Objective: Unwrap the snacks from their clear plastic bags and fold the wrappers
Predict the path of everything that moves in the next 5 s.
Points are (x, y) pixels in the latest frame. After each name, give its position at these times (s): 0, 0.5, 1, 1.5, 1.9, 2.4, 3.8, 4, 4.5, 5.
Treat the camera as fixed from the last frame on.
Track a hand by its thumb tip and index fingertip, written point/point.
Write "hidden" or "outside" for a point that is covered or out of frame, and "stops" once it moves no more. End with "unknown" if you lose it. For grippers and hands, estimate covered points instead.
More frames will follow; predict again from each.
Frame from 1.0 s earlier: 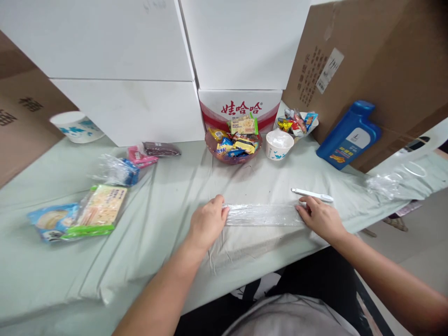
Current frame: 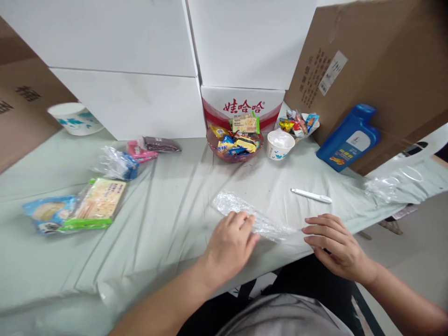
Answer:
clear plastic wrap sheet: (259, 222) (259, 212) (252, 208) (253, 207) (251, 204) (250, 208) (251, 204) (253, 205) (251, 203) (278, 143)
left hand: (254, 233)/(254, 218) (253, 253)/(266, 239) (254, 254)/(264, 227) (240, 221)/(250, 214) (234, 213)/(246, 208) (233, 213)/(245, 208) (240, 218)/(254, 214) (244, 223)/(253, 218) (233, 208)/(241, 205) (239, 214)/(244, 215)
right hand: (315, 244)/(304, 243) (252, 194)/(245, 197) (240, 190)/(238, 190) (239, 189)/(240, 189) (244, 184)/(243, 184) (263, 244)/(254, 224) (255, 199)/(254, 198) (257, 195)/(257, 193) (258, 204)/(249, 205) (266, 155)/(271, 147)

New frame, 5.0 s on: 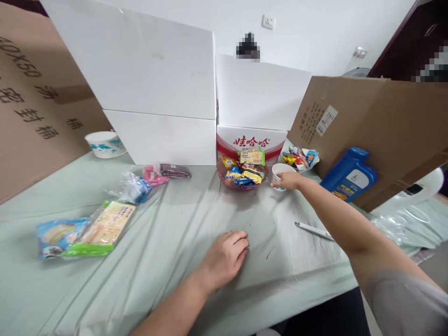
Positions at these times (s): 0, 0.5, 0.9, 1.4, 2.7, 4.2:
clear plastic wrap sheet: (174, 171) (174, 171) (174, 171) (178, 172) (249, 225) (248, 236)
dark brown snack packet: (175, 171) (175, 171) (175, 171) (179, 172) (250, 226) (263, 233)
left hand: (243, 248)/(248, 250) (246, 254)/(247, 255) (248, 258)/(251, 253) (177, 167)/(166, 165) (243, 239)/(249, 231) (214, 228)/(210, 227)
right hand: (270, 185)/(274, 178) (278, 182)/(280, 175) (303, 229)/(300, 221) (303, 229)/(300, 222) (302, 224)/(297, 219) (285, 210)/(284, 201)

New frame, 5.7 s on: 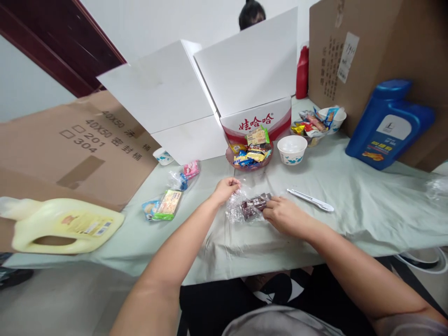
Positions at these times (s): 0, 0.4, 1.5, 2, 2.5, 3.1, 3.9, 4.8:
clear plastic wrap sheet: (249, 206) (253, 205) (249, 218) (251, 214) (249, 202) (246, 211) (250, 213) (256, 219)
dark brown snack packet: (255, 205) (255, 204) (260, 202) (247, 199) (229, 137) (227, 145) (228, 153) (228, 153)
left hand: (243, 186)/(240, 186) (231, 184)/(230, 178) (260, 213)/(263, 192) (249, 210)/(249, 192) (234, 135)/(225, 134) (230, 151)/(227, 137) (227, 208)/(230, 197) (277, 187)/(272, 183)
right hand: (269, 218)/(269, 222) (261, 231)/(260, 226) (273, 204)/(270, 201) (275, 218)/(278, 204) (276, 218)/(278, 206) (274, 219)/(277, 206) (275, 228)/(280, 211) (275, 233)/(278, 217)

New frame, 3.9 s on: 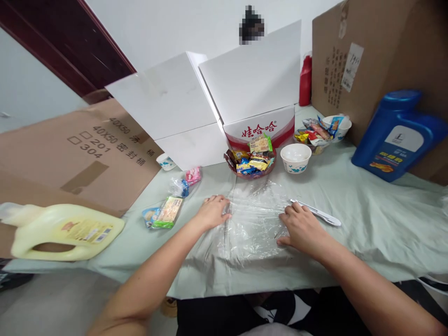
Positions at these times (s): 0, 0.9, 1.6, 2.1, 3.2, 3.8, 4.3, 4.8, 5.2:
clear plastic wrap sheet: (252, 224) (258, 230) (267, 235) (264, 233) (268, 236) (260, 229) (255, 231) (250, 230) (250, 228)
left hand: (228, 217)/(231, 206) (280, 197)/(275, 192) (273, 196)/(269, 193) (268, 194)/(267, 193) (263, 196)/(267, 198) (243, 185)/(247, 183) (228, 207)/(230, 200) (218, 202)/(216, 200) (217, 236)/(215, 233)
right hand: (278, 241)/(283, 223) (278, 248)/(281, 229) (291, 197)/(288, 197) (285, 203)/(284, 198) (292, 194)/(301, 192) (281, 224)/(276, 211) (280, 222)/(276, 212) (270, 229)/(265, 220) (284, 252)/(274, 237)

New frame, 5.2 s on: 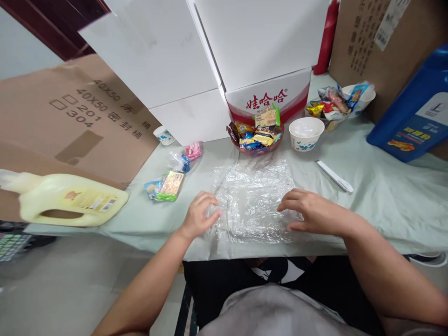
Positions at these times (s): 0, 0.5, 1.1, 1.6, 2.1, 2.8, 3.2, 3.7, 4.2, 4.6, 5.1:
clear plastic wrap sheet: (253, 203) (252, 201) (258, 195) (258, 196) (259, 198) (256, 196) (257, 197) (258, 194) (269, 194) (282, 208) (269, 202)
left hand: (220, 209)/(218, 207) (214, 226)/(219, 224) (222, 191)/(222, 190) (224, 187)/(221, 180) (268, 236)/(267, 206) (238, 222)/(237, 207) (220, 221)/(226, 222) (222, 189)/(224, 187) (244, 191)/(248, 187) (291, 247)/(294, 209) (286, 239)/(287, 220)
right hand: (286, 225)/(277, 212) (297, 226)/(284, 223) (297, 185)/(295, 186) (293, 189)/(292, 182) (292, 182)/(292, 177) (285, 224)/(279, 205) (299, 212)/(300, 219) (295, 188)/(293, 187) (294, 190)/(296, 186) (302, 229)/(289, 222) (268, 184)/(264, 181)

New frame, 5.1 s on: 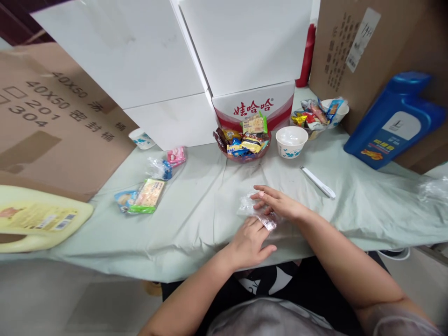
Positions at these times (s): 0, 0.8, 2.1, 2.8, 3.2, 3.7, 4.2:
clear plastic wrap sheet: (258, 210) (253, 204) (261, 207) (264, 201) (265, 203) (292, 127) (299, 136)
left hand: (275, 248)/(276, 228) (246, 203)/(242, 194) (248, 209)/(261, 214) (256, 208)/(258, 211) (261, 215)/(265, 208) (281, 132)/(286, 133) (300, 138)/(294, 136)
right hand: (256, 192)/(252, 188) (260, 226)/(257, 218) (267, 199)/(262, 199) (277, 185)/(276, 184) (274, 196)/(272, 198) (275, 193)/(273, 193) (273, 195)/(275, 194)

